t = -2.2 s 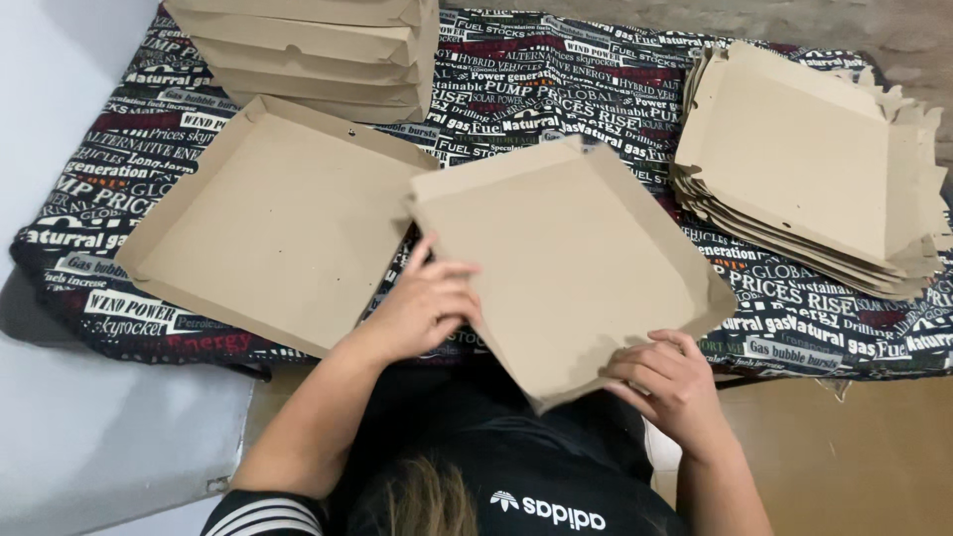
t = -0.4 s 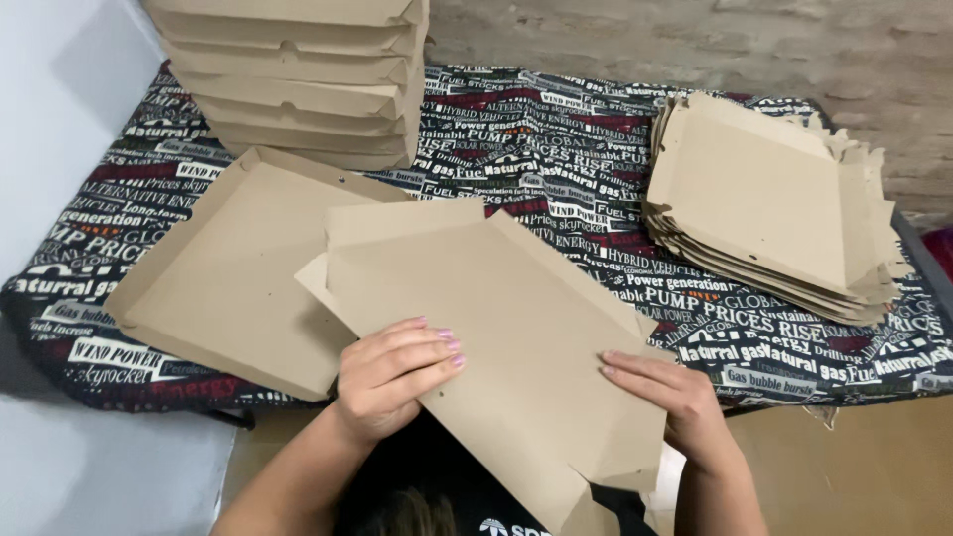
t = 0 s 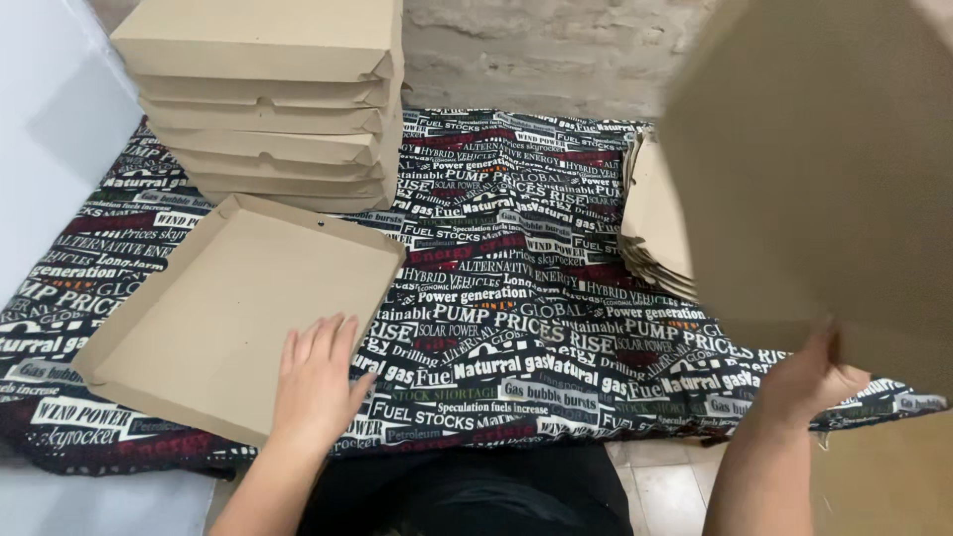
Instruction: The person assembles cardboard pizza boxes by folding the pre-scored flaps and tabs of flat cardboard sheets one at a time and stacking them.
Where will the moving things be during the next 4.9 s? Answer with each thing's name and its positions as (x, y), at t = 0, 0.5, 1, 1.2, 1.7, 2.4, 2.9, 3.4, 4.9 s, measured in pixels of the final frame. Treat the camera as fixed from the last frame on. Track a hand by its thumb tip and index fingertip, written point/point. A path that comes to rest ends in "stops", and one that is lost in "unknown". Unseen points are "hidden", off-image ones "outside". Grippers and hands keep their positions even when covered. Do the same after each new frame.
cardboard pizza box base: (819, 194) (747, 220) (635, 261) stops
cardboard pizza box lid: (238, 313) (348, 339) (505, 311) (492, 307) (511, 310) (486, 329) (526, 320) (528, 319) (516, 320)
left hand: (372, 376)/(352, 321) (348, 440)/(379, 425) (384, 337)/(400, 310) (473, 443)/(488, 405) (448, 421)/(446, 417) (469, 430)/(473, 435) (456, 430)/(461, 418) (424, 402)/(423, 405) (449, 423)/(438, 426)
right hand: (827, 314)/(854, 299) (720, 294)/(723, 271) (606, 388)/(584, 382) (536, 414)/(539, 401) (506, 410)/(518, 405) (492, 471)/(492, 457) (532, 413)/(541, 408) (596, 421)/(613, 405) (542, 424)/(524, 399)

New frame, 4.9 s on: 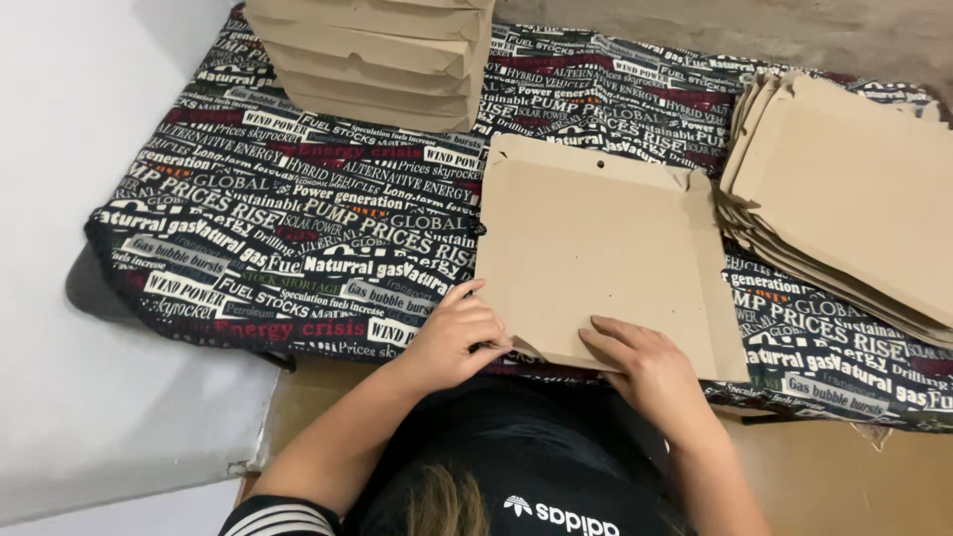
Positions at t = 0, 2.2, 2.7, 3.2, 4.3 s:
cardboard pizza box lid: (603, 256) (869, 171) stops
cardboard pizza box lid: hidden (608, 111) (481, 70) (298, 200) (298, 200)
cardboard pizza box base: hidden hidden (630, 273) (667, 252) (644, 228)
left hand: (514, 349)/(502, 350) (700, 299)/(724, 249) (324, 118)/(289, 58) (333, 265)/(269, 240) (523, 306)/(534, 303)
right hand: (603, 367)/(589, 340) (658, 311)/(655, 288) (705, 340)/(729, 306) (740, 331)/(747, 302) (681, 333)/(699, 328)

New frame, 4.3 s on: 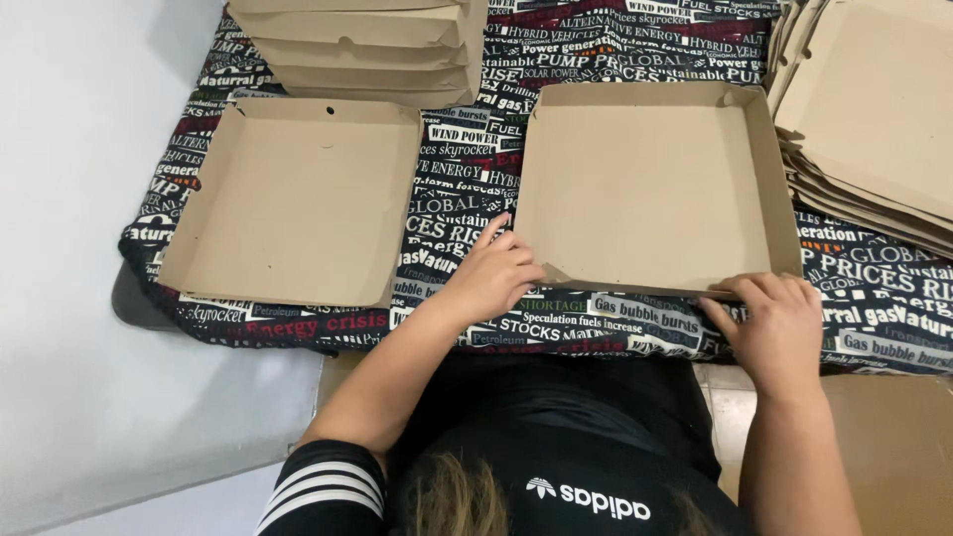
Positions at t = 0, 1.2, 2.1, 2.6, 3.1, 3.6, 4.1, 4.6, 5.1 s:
cardboard pizza box lid: (298, 201) (298, 201) (298, 201) (298, 201) (298, 201) (298, 201) (298, 201) (298, 201) (330, 214)
cardboard pizza box base: (655, 191) (645, 220) (594, 225) (627, 216) (610, 230) (597, 233) (613, 214) (651, 172) outside
left hand: (534, 284)/(545, 279) (519, 305)/(527, 303) (500, 294)/(508, 304) (521, 326)/(525, 310) (535, 328)/(565, 314) (556, 376)/(560, 360) (543, 351)/(536, 341) (480, 300)/(465, 257) (407, 312)/(418, 309)
right hand: (703, 298)/(721, 292) (670, 342)/(688, 333) (606, 357)/(603, 323) (640, 332)/(653, 321) (601, 372)/(597, 357) (588, 374)/(600, 348) (595, 335)/(611, 328) (723, 273)/(704, 263) outside

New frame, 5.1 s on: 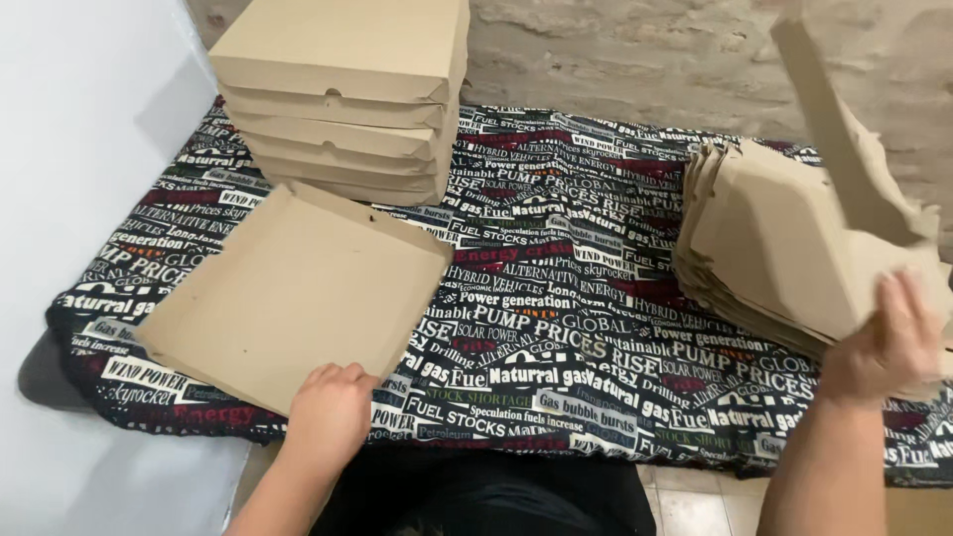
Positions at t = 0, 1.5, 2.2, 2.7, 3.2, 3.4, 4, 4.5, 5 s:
cardboard pizza box lid: (295, 298) (565, 317) (539, 325) (524, 319) (576, 324) (569, 325) (541, 317) (573, 310) (568, 301)
cardboard pizza box base: (856, 156) (777, 254) stops
left hand: (359, 399)/(371, 396) (448, 390)/(462, 375) (482, 434)/(502, 417) (491, 434)/(512, 424) (476, 419)/(486, 411) (476, 413)/(482, 399) (484, 400)/(489, 407) (485, 416)/(488, 405) (455, 383)/(476, 377)
right hand: (866, 280)/(856, 269) (635, 438)/(654, 433) (545, 430)/(546, 423) (539, 471)/(555, 472) (546, 410)/(555, 407) (543, 413)/(553, 411) (542, 468)/(536, 432) (549, 410)/(557, 408) (612, 425)/(616, 421)

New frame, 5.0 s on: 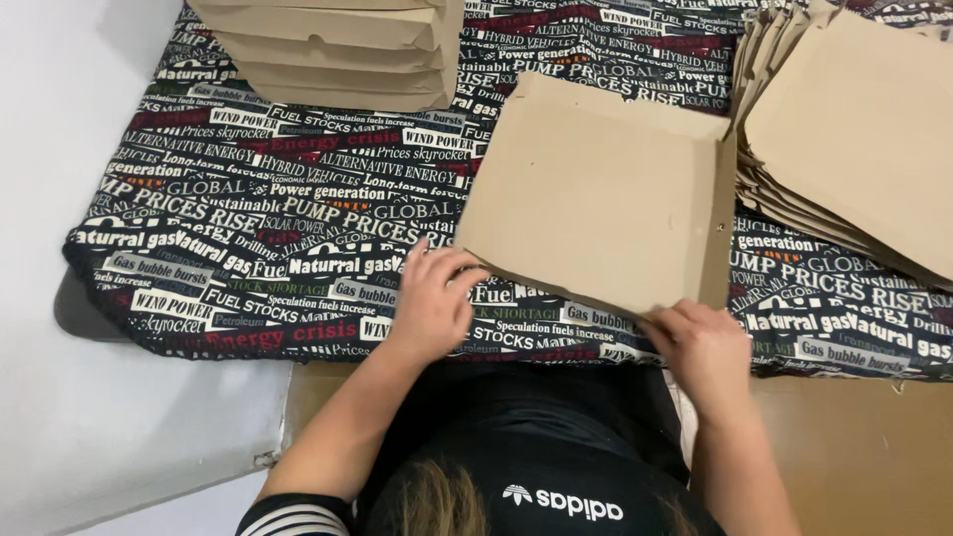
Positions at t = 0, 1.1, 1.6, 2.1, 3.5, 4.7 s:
cardboard pizza box lid: (599, 197) hidden (849, 58) stops
cardboard pizza box lid: hidden outside outside outside (306, 225) (306, 225)
cardboard pizza box base: hidden hidden hidden outside (626, 218) (648, 200)
left hand: (476, 294)/(498, 287) (401, 113)/(400, 76) outside outside (447, 307)/(441, 263) (428, 271)/(454, 252)

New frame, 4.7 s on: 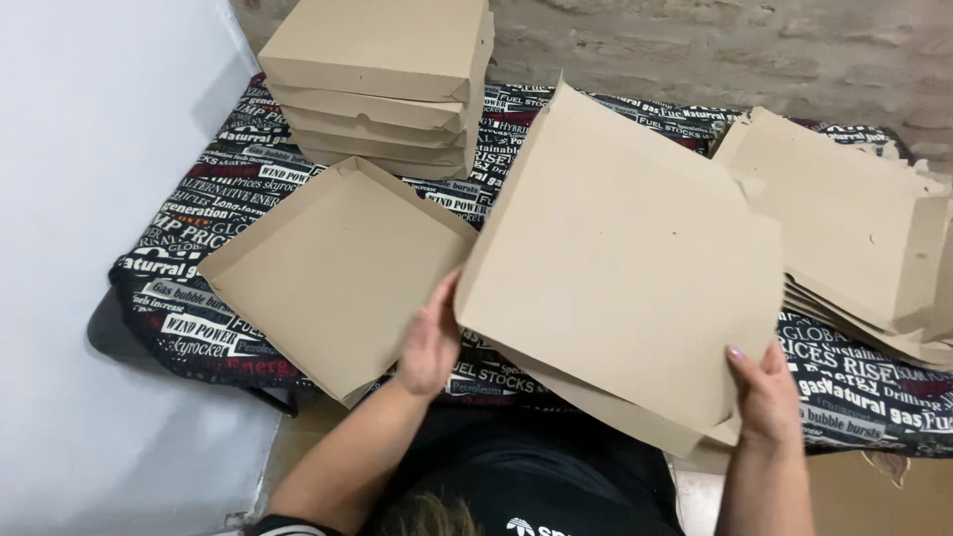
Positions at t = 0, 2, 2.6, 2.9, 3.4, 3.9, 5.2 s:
cardboard pizza box lid: (340, 275) (479, 295) (510, 255) (502, 267) (565, 262) (562, 266) (570, 276)
cardboard pizza box base: (625, 268) hidden (722, 182) stops
left hand: (440, 321)/(463, 306) (448, 406)/(481, 400) (457, 332)/(470, 337) (436, 345)/(453, 357) (504, 379)/(501, 370) (498, 381)/(491, 377) (494, 385)/(494, 376)

